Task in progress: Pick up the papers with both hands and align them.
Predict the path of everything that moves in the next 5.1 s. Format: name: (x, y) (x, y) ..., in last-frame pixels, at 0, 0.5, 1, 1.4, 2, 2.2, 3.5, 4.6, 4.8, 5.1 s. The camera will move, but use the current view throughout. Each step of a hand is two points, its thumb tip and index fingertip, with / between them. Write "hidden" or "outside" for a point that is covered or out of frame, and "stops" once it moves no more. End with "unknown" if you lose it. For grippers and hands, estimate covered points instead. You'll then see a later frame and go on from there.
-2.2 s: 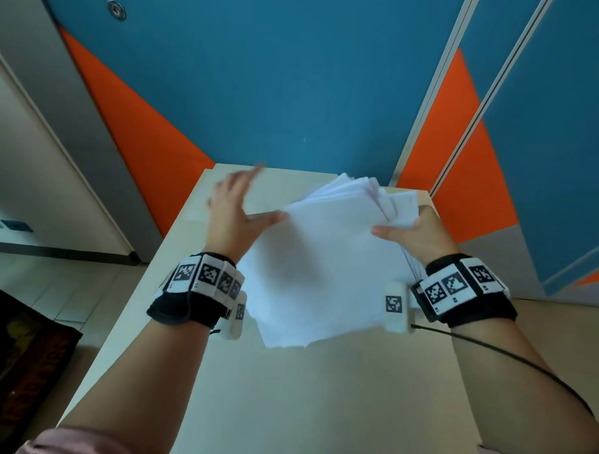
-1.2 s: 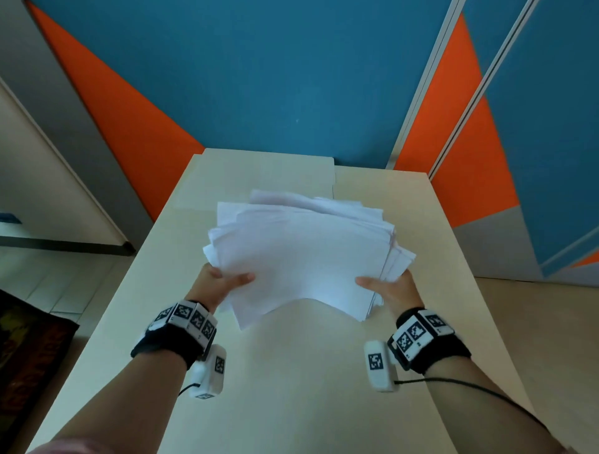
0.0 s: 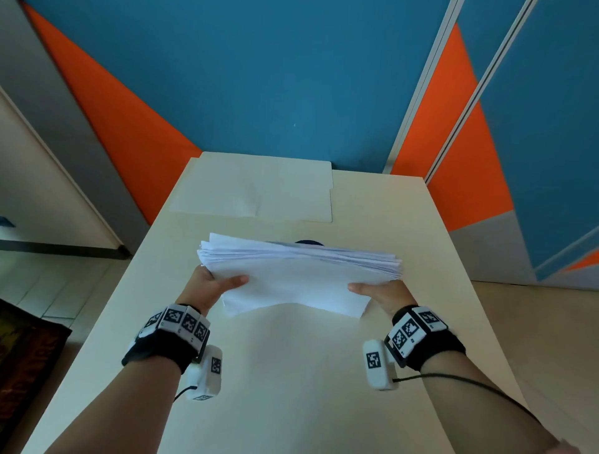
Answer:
stack of white papers: (298, 275) (283, 243) (315, 214) (301, 228) (306, 258) (306, 256) (305, 243) (289, 231) (297, 275) (301, 229)
left hand: (252, 281)/(245, 262) (225, 247)/(226, 248) (239, 256)/(219, 243) (250, 218)/(246, 204) (231, 185)/(239, 198) (249, 185)/(243, 203) (272, 248)/(263, 223) (230, 243)/(231, 238) (222, 254)/(221, 223) (247, 241)/(249, 230)
right hand: (348, 286)/(355, 268) (359, 275)/(372, 276) (341, 235)/(353, 229) (335, 249)/(339, 244) (385, 205)/(380, 218) (373, 198)/(375, 219) (344, 246)/(353, 231) (346, 247)/(356, 240) (362, 255)/(372, 239) (356, 250)/(369, 248)

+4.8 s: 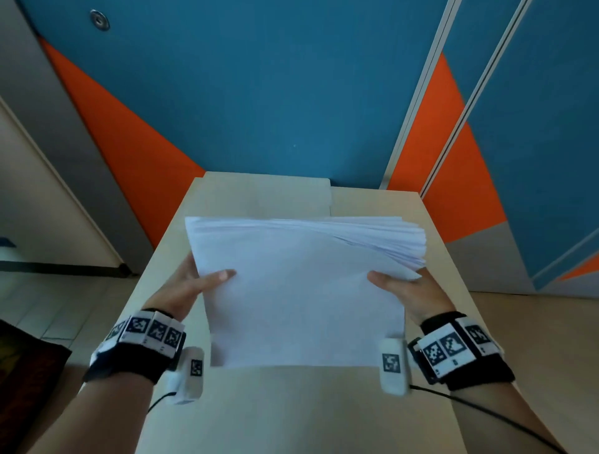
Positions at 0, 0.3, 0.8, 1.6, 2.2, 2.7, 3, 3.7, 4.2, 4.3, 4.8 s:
stack of white papers: (305, 290) (307, 247) (313, 291) (309, 289) (307, 291) (307, 258) (324, 243) (317, 277) (323, 274) (323, 275) (319, 278)
left hand: (234, 272)/(230, 242) (257, 259)/(259, 249) (266, 264)/(243, 248) (259, 270)/(252, 253) (257, 264)/(255, 257) (223, 240)/(228, 232) (246, 264)/(246, 257) (286, 271)/(278, 257) (263, 215)/(264, 231) (259, 215)/(257, 235) (295, 275)/(286, 260)
right hand: (366, 270)/(374, 255) (359, 265)/(372, 263) (378, 275)/(390, 259) (373, 267)/(376, 265) (386, 259)/(394, 257) (389, 288)/(381, 267) (371, 262)/(369, 236) (355, 278)/(358, 261) (383, 230)/(394, 224) (385, 228)/(401, 217) (349, 278)/(357, 266)

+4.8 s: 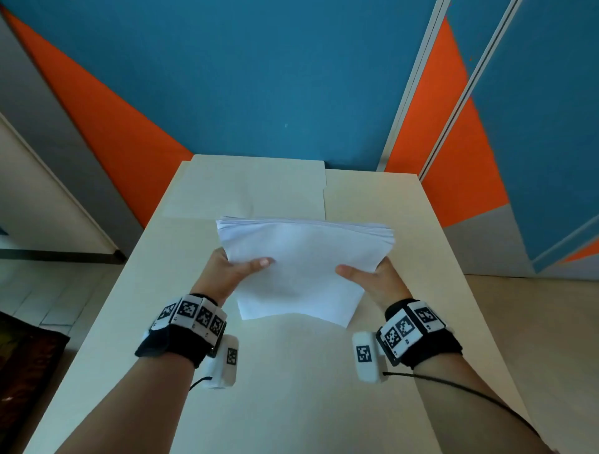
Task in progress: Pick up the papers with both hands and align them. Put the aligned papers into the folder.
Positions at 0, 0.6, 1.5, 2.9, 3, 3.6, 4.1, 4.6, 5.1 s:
stack of white papers: (303, 269) (304, 253) (284, 220) (333, 269) (336, 281) (328, 284) (326, 289) (324, 290) hidden
cream file folder: (249, 188) (249, 188) (249, 188) (247, 227) (254, 256) (265, 310) (263, 295) (271, 279) (334, 289)
left hand: (276, 266)/(268, 249) (283, 265)/(275, 250) (218, 201)/(219, 218) (173, 285)/(171, 280) (171, 306)/(164, 303) (162, 346)/(159, 361) (160, 329)/(160, 324) (262, 313)/(269, 295) (292, 326)/(295, 302)
right hand: (336, 268)/(344, 255) (331, 263)/(335, 253) (318, 232)/(313, 227) (367, 286)/(361, 286) (375, 300)/(368, 300) (365, 301)/(361, 299) (360, 300)/(366, 296) (367, 301)/(372, 281) (368, 299)/(360, 311)

